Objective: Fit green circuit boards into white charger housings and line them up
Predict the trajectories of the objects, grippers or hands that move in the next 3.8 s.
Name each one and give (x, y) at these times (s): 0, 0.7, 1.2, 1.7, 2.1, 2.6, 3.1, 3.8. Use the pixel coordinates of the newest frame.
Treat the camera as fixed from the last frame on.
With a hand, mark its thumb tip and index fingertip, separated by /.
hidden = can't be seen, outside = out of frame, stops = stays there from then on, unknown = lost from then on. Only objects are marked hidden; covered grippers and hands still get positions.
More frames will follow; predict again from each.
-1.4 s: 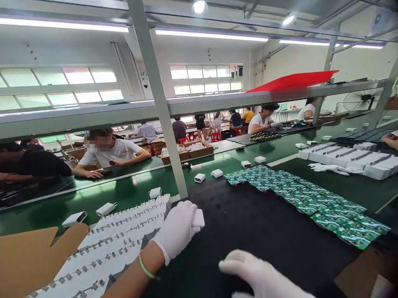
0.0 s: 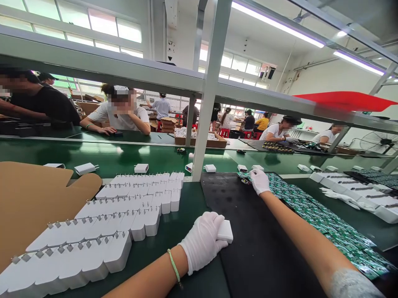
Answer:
white charger housing: (225, 231) (224, 230) (222, 229) (221, 222) (227, 235) (231, 243) (236, 251) (246, 264)
green circuit board: hidden (242, 182) (231, 186) (249, 221) (247, 242) (253, 254) (264, 267) (259, 272)
left hand: (226, 244)/(224, 223) (226, 243)/(224, 223) (223, 239)/(223, 221) (223, 239)/(226, 211) (234, 252)/(237, 226) (238, 260)/(241, 232) (250, 272)/(247, 239) (255, 291)/(256, 249)
right hand: (246, 172)/(248, 170) (239, 183)/(239, 179) (229, 185)/(230, 180) (256, 230)/(245, 210) (253, 248)/(244, 237) (254, 265)/(253, 236) (267, 286)/(266, 255) (267, 273)/(238, 237)

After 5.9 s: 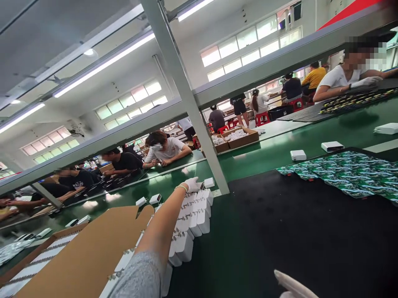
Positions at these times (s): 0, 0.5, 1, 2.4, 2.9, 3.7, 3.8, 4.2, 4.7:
white charger housing: hidden hidden (215, 264) (249, 276) (248, 276) (249, 280) (248, 285) outside outside
green circuit board: hidden hidden hidden (353, 201) (352, 222) outside outside outside outside

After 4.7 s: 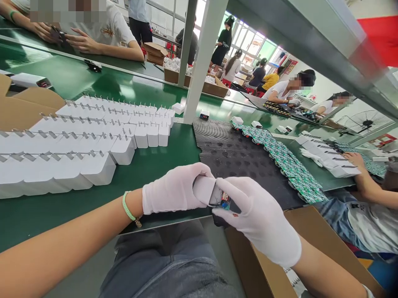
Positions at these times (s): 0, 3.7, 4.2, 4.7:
white charger housing: hidden (109, 182) (142, 179) (208, 197)
left hand: (210, 200)/(212, 181) (132, 196)/(116, 167) (151, 188)/(148, 167) (218, 203)/(209, 178)
right hand: (219, 201)/(213, 184) (220, 194)/(215, 181) (226, 193)/(217, 181) (254, 180)/(251, 170)

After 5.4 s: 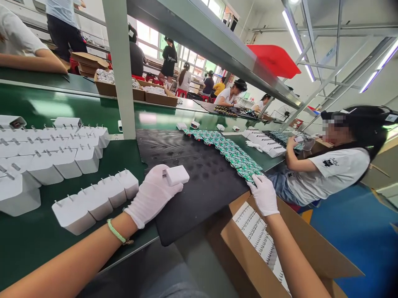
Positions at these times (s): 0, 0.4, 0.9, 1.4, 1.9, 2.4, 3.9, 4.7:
white charger housing: (177, 175) (178, 175) (178, 176) (177, 174) (176, 198) hidden (123, 286) (120, 276)
green circuit board: (254, 179) (253, 180) (252, 181) (214, 195) (212, 203) (182, 235) (144, 286) hidden
left hand: (180, 183)/(171, 175) (181, 184)/(171, 174) (181, 184)/(172, 175) (180, 185)/(169, 170) (173, 214)/(169, 184) unknown
right hand: (249, 181)/(251, 176) (249, 181)/(247, 176) (250, 184)/(247, 178) (215, 184)/(210, 184) (212, 183)/(196, 185) (179, 203)/(163, 203) (147, 267)/(129, 223) (150, 241)/(125, 233)

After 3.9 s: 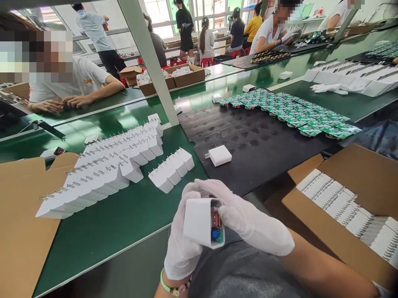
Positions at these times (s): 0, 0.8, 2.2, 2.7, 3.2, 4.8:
white charger housing: (201, 222) (198, 216) (189, 231) (194, 235) (202, 249) hidden
green circuit board: (216, 224) hidden hidden (204, 235) (221, 252) hidden
left hand: (205, 242)/(195, 195) (212, 228)/(190, 193) (189, 260)/(183, 204) (194, 270)/(193, 205) (213, 257)/(199, 216) (156, 127)/(154, 124)
right hand: (215, 211)/(193, 184) (212, 197)/(193, 191) unknown

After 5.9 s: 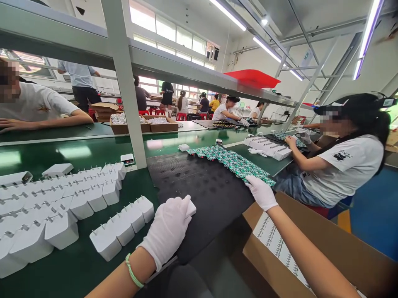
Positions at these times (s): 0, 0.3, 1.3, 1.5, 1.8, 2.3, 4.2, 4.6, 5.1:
white charger housing: (190, 209) (189, 209) (185, 231) (182, 238) (183, 247) (184, 257) hidden hidden hidden
green circuit board: (249, 181) (251, 179) (211, 226) (203, 234) (198, 246) (192, 256) hidden hidden hidden
white charger housing: (105, 243) (105, 243) (105, 243) (105, 243) (105, 243) (105, 243) (113, 244) (90, 250) (100, 263)
left hand: (185, 214)/(188, 198) (186, 215)/(188, 199) (185, 239)/(190, 218) (186, 242)/(192, 223) (183, 246)/(191, 227) (189, 262)/(189, 236) (117, 237)/(118, 200) (99, 243)/(87, 226) (100, 261)/(93, 251)
right hand: (245, 182)/(244, 178) (246, 178)/(246, 177) (205, 209)/(196, 212) (197, 217)/(187, 223) (188, 222)/(183, 211) (196, 242)/(169, 224) (189, 218)/(186, 202) (216, 197)/(214, 185) (236, 174)/(236, 170)

